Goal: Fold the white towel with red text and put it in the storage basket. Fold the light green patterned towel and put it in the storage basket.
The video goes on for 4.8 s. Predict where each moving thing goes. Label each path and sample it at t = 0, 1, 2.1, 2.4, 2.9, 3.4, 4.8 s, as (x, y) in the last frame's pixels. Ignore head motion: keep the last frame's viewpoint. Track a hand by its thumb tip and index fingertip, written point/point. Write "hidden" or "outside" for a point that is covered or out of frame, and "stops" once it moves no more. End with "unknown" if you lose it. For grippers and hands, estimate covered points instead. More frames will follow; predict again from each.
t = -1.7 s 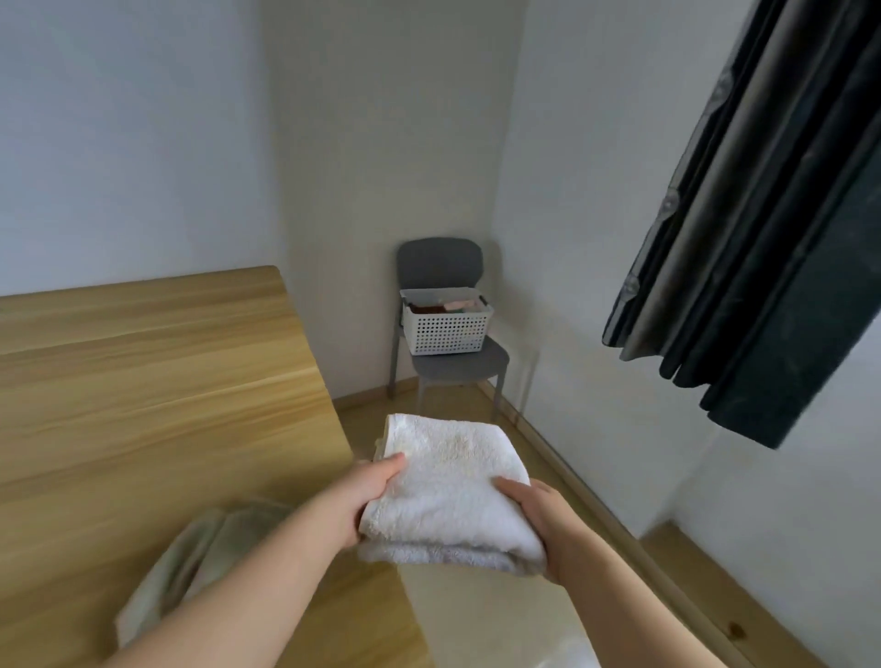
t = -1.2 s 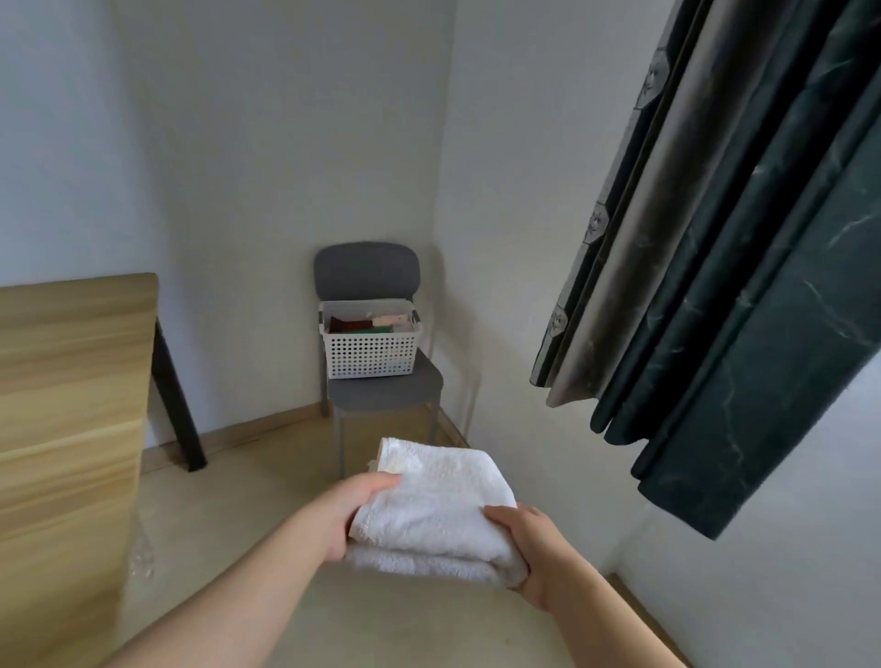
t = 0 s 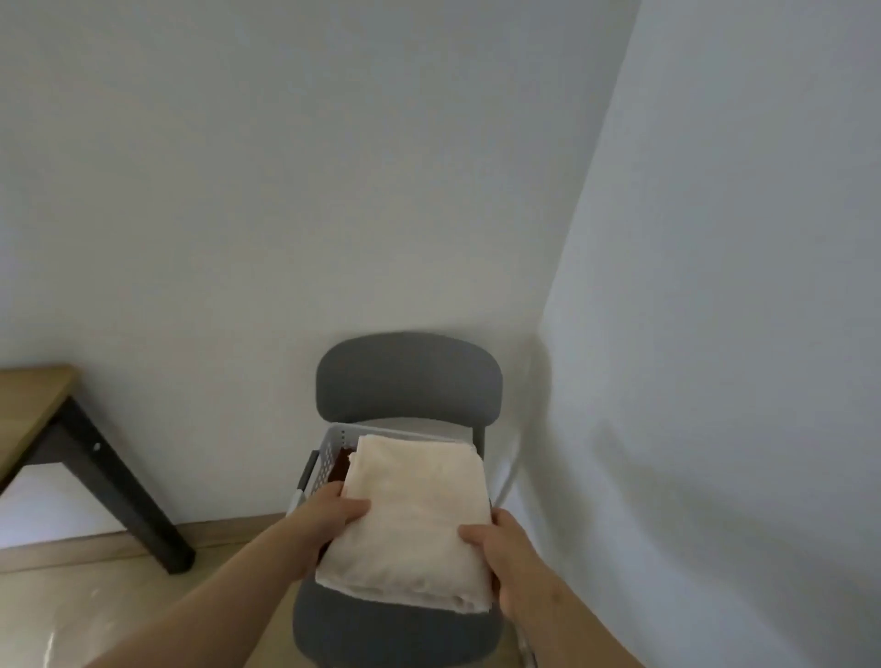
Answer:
white folded towel: (412, 521) (369, 479) (361, 485) stops
left hand: (371, 497)/(367, 485) (345, 459)/(333, 430) (343, 507)/(350, 500) outside unknown
right hand: (459, 529)/(469, 513) (394, 490)/(412, 476) (392, 524)/(393, 518) outside unknown

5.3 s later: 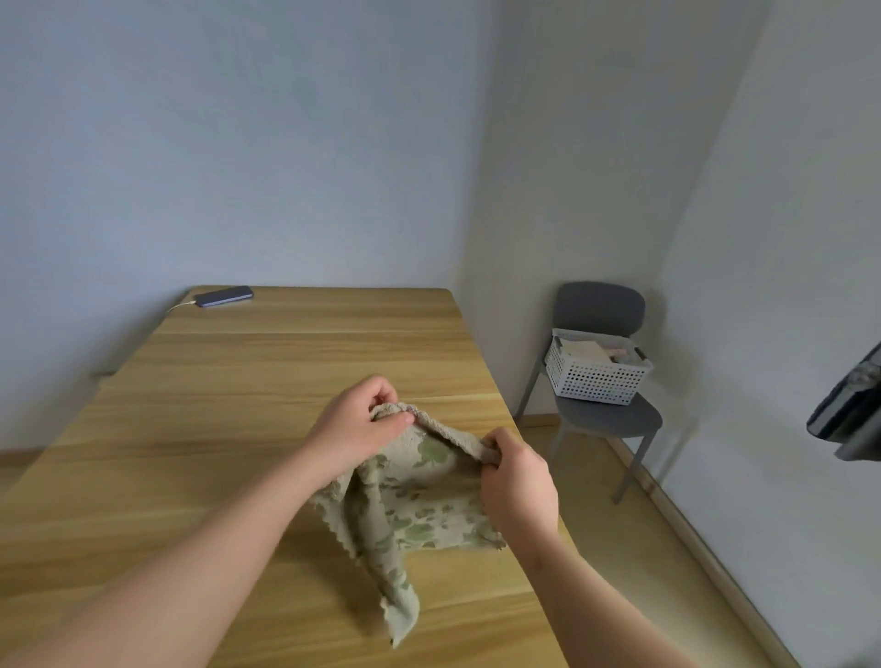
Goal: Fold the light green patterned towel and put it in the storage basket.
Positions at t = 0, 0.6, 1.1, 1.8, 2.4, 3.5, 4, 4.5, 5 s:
light green patterned towel: (410, 496) (396, 487) (399, 376) (416, 539) (416, 522) (426, 568) (426, 588) (400, 585) (393, 591)
left hand: (412, 411)/(397, 412) (318, 385)/(317, 371) (303, 331)/(312, 326) (316, 584)/(320, 581) (338, 459)/(347, 457) (397, 554)/(392, 518) (373, 574)/(387, 573) (379, 573)/(370, 569) (345, 600)/(329, 575)
right hand: (500, 465)/(484, 452) (485, 389)/(489, 411) (513, 364)/(497, 352) (517, 586)/(499, 582) (511, 478)/(507, 481) (506, 565)/(523, 565) (472, 540)/(491, 519) (407, 592)/(417, 549) (428, 588)/(454, 572)

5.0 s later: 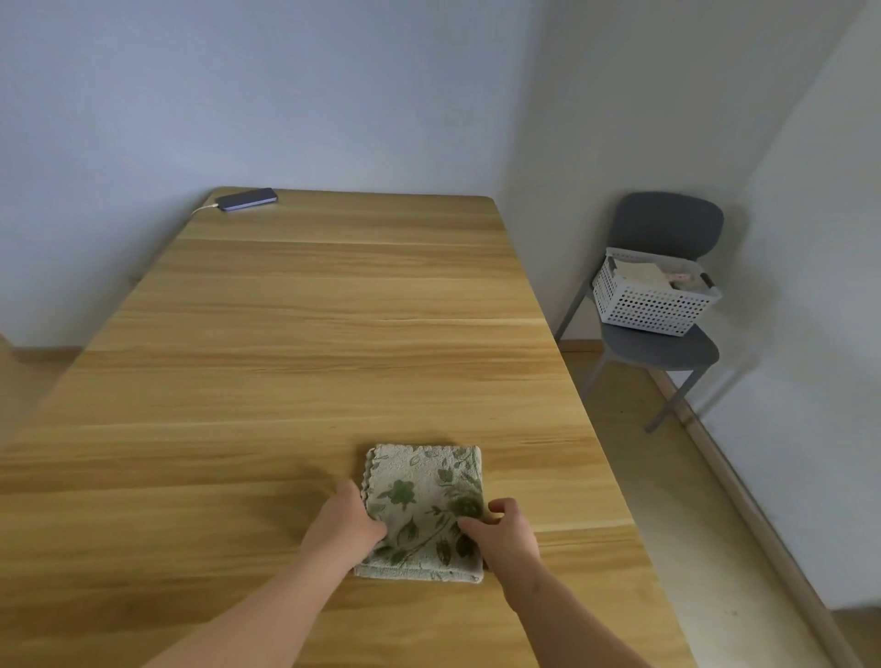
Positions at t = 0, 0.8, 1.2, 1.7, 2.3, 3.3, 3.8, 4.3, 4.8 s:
light green patterned towel: (423, 511) (436, 522) (421, 514) (440, 527) (722, 503) (819, 327) (736, 256) (696, 259) (684, 278)
left hand: (374, 523)/(359, 498) (417, 490)/(391, 478) (395, 474)/(406, 497) (425, 511)/(428, 532) (741, 460)/(713, 452) (798, 308)/(798, 306) (717, 247)/(719, 248) (683, 268)/(683, 263) (679, 285)/(673, 287)
right hand: (459, 521)/(487, 505) (470, 513)/(472, 485) (407, 565)/(402, 516) (436, 550)/(452, 544) (739, 474)/(719, 480) (854, 318)/(856, 319) (759, 240)/(758, 248) (700, 253)/(699, 248) (688, 280)/(676, 272)

